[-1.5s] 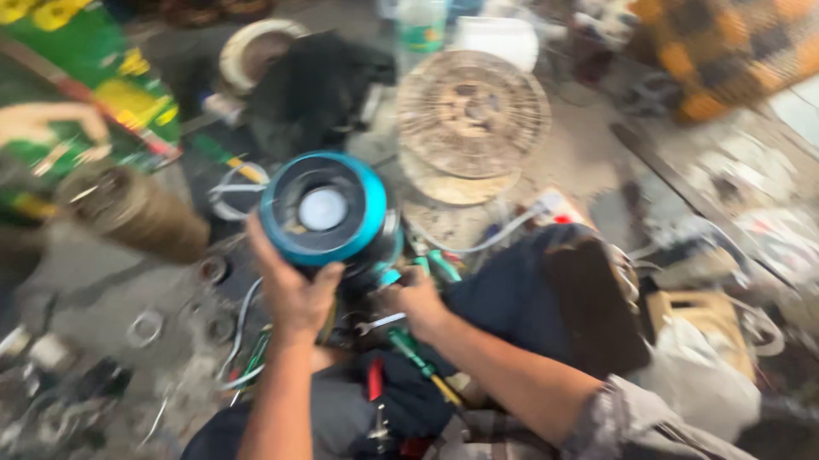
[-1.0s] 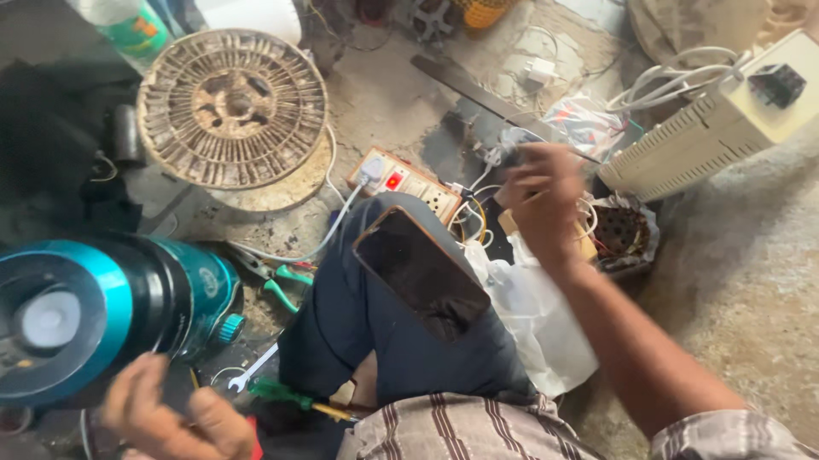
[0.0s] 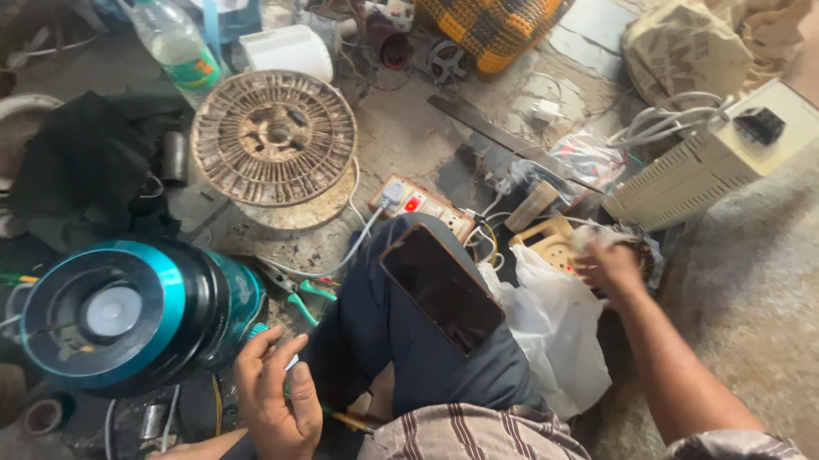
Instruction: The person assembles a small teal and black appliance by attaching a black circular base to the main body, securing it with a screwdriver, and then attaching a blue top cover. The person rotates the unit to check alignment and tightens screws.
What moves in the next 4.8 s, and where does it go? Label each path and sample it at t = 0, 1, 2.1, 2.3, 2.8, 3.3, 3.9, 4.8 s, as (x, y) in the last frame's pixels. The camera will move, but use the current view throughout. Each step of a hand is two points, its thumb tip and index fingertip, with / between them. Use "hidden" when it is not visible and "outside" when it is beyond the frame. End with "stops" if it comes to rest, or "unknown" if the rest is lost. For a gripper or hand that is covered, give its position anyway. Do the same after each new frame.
teal and black mixer grinder base: (141, 313) (141, 313) (141, 313) (141, 313) (141, 313) (141, 313) (200, 291) (183, 299)
grey power plug with cord: (392, 194) (389, 199) (592, 259) (580, 267) (580, 271) (565, 270) hidden hidden
left hand: (304, 366)/(302, 342) (318, 394)/(316, 376) (285, 366)/(260, 357) (299, 372)/(279, 360) (294, 379)/(278, 366) (284, 389)/(266, 374) (209, 371)/(77, 347) (191, 350)/(42, 349)
right hand: (593, 239)/(587, 256) (406, 210)/(395, 192) (584, 273)/(589, 248) (575, 286)/(579, 261) (576, 283)/(584, 260) (564, 275)/(564, 265) (260, 358)/(267, 344) (184, 228)/(174, 215)

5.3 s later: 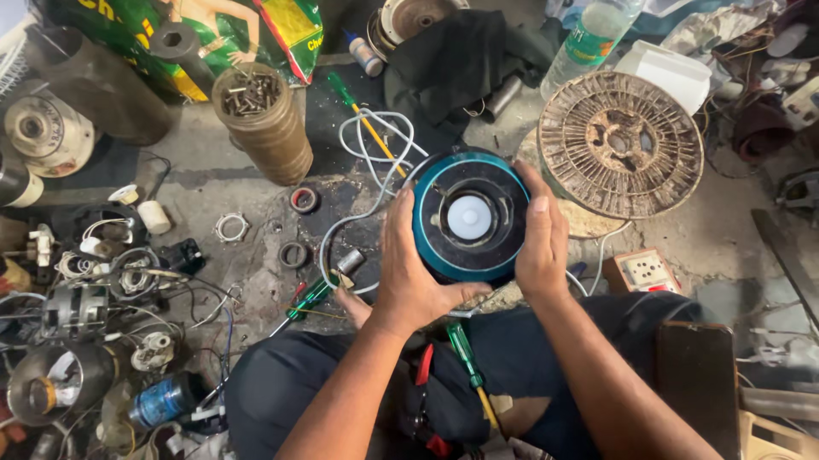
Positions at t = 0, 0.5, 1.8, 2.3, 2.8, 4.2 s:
left hand: (491, 289)/(405, 191) (493, 264)/(409, 170) (439, 165)/(441, 133) (417, 181)/(422, 150) (416, 182)/(424, 150) (431, 173)/(437, 135)
right hand: (543, 200)/(523, 169) (544, 168)/(520, 147) (547, 184)/(533, 147) (461, 292)/(488, 277) (463, 292)/(474, 276) (511, 155)/(487, 132)

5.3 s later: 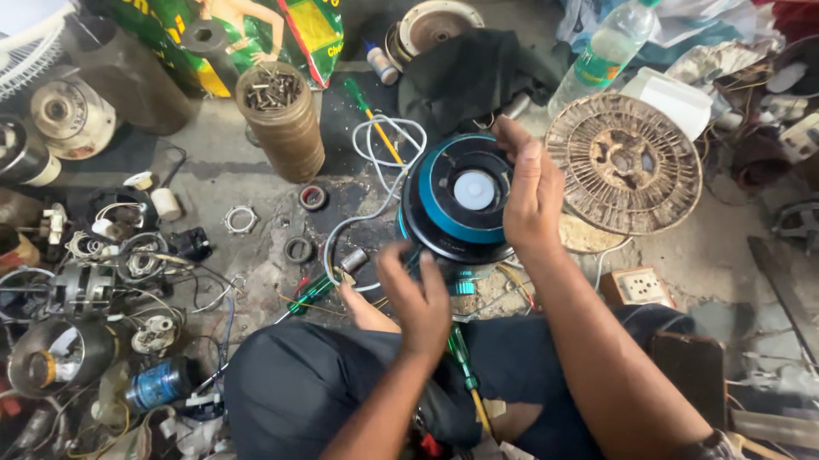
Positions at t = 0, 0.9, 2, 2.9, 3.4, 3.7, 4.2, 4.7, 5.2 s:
teal and black mixer grinder base: (467, 204) (472, 214) (475, 224) (467, 213) (463, 213) (462, 212) (460, 207) (461, 218) (460, 219)
left hand: (426, 262)/(409, 250) (435, 183)/(423, 150) (431, 212)/(424, 172) (441, 259)/(430, 254) (462, 299)/(441, 293) (465, 298)/(443, 291) (456, 286)/(443, 286) (460, 294)/(453, 290) (460, 295)/(465, 297)
right hand: (535, 147)/(506, 124) (520, 192)/(522, 159) (529, 215)/(532, 178) (527, 192)/(527, 158) (525, 193)/(525, 160) (525, 193)/(525, 159) (525, 186)/(524, 155) (538, 160)/(517, 136) (534, 160)/(512, 138)

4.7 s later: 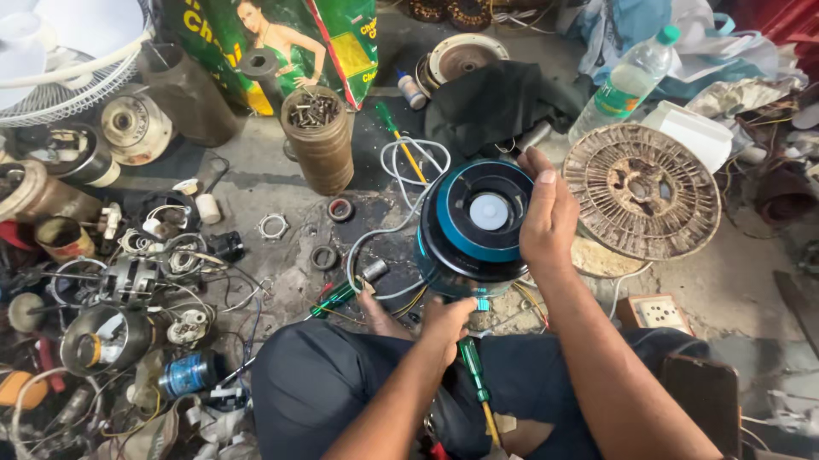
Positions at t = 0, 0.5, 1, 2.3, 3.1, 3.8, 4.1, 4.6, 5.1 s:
teal and black mixer grinder base: (479, 227) (477, 229) (489, 227) (496, 224) (490, 221) (483, 223) (483, 223) (484, 224) (491, 225)
left hand: (474, 304)/(467, 299) (474, 305)/(479, 308) (455, 219)/(452, 189) (472, 188)/(465, 149) (459, 170)/(453, 139) (466, 284)/(455, 285) (491, 301)/(481, 277) (486, 300)/(484, 295) (464, 210)/(457, 180)
right hand: (554, 173)/(535, 152) (550, 173)/(530, 154) (554, 174)/(532, 155) (555, 173)/(533, 154) (514, 177)/(518, 139) (534, 155)/(514, 137) (532, 157)/(513, 138) (527, 156)/(511, 137) (525, 160)/(508, 140)

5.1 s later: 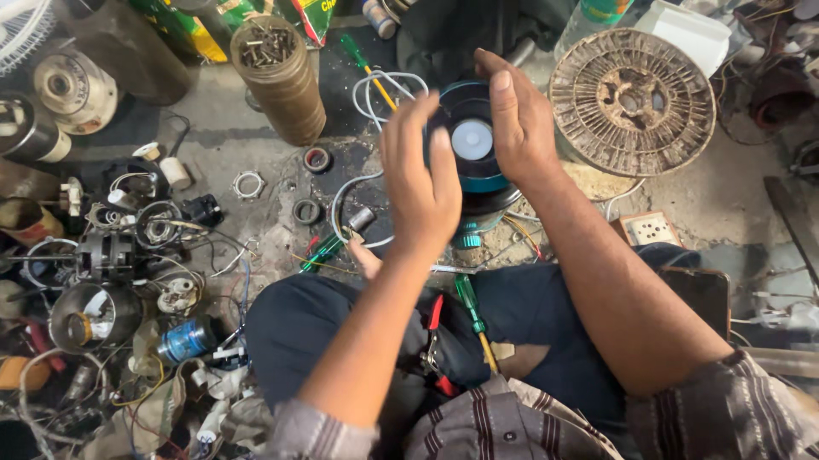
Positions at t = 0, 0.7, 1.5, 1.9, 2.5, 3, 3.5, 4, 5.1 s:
left hand: (439, 140)/(429, 106) (432, 79)/(444, 50) (464, 85)/(469, 56) (466, 83)/(468, 56) (453, 101)/(443, 63) (481, 242)/(467, 235) (478, 238)/(453, 241) (479, 237)/(475, 243) (432, 128)/(441, 97)
right hand: (504, 76)/(485, 55) (513, 65)/(490, 43) (506, 73)/(487, 52) (504, 71)/(487, 51) (504, 75)/(486, 55) (507, 71)/(486, 52) (510, 69)/(489, 49) (510, 70)/(488, 52) (538, 123)/(524, 104)

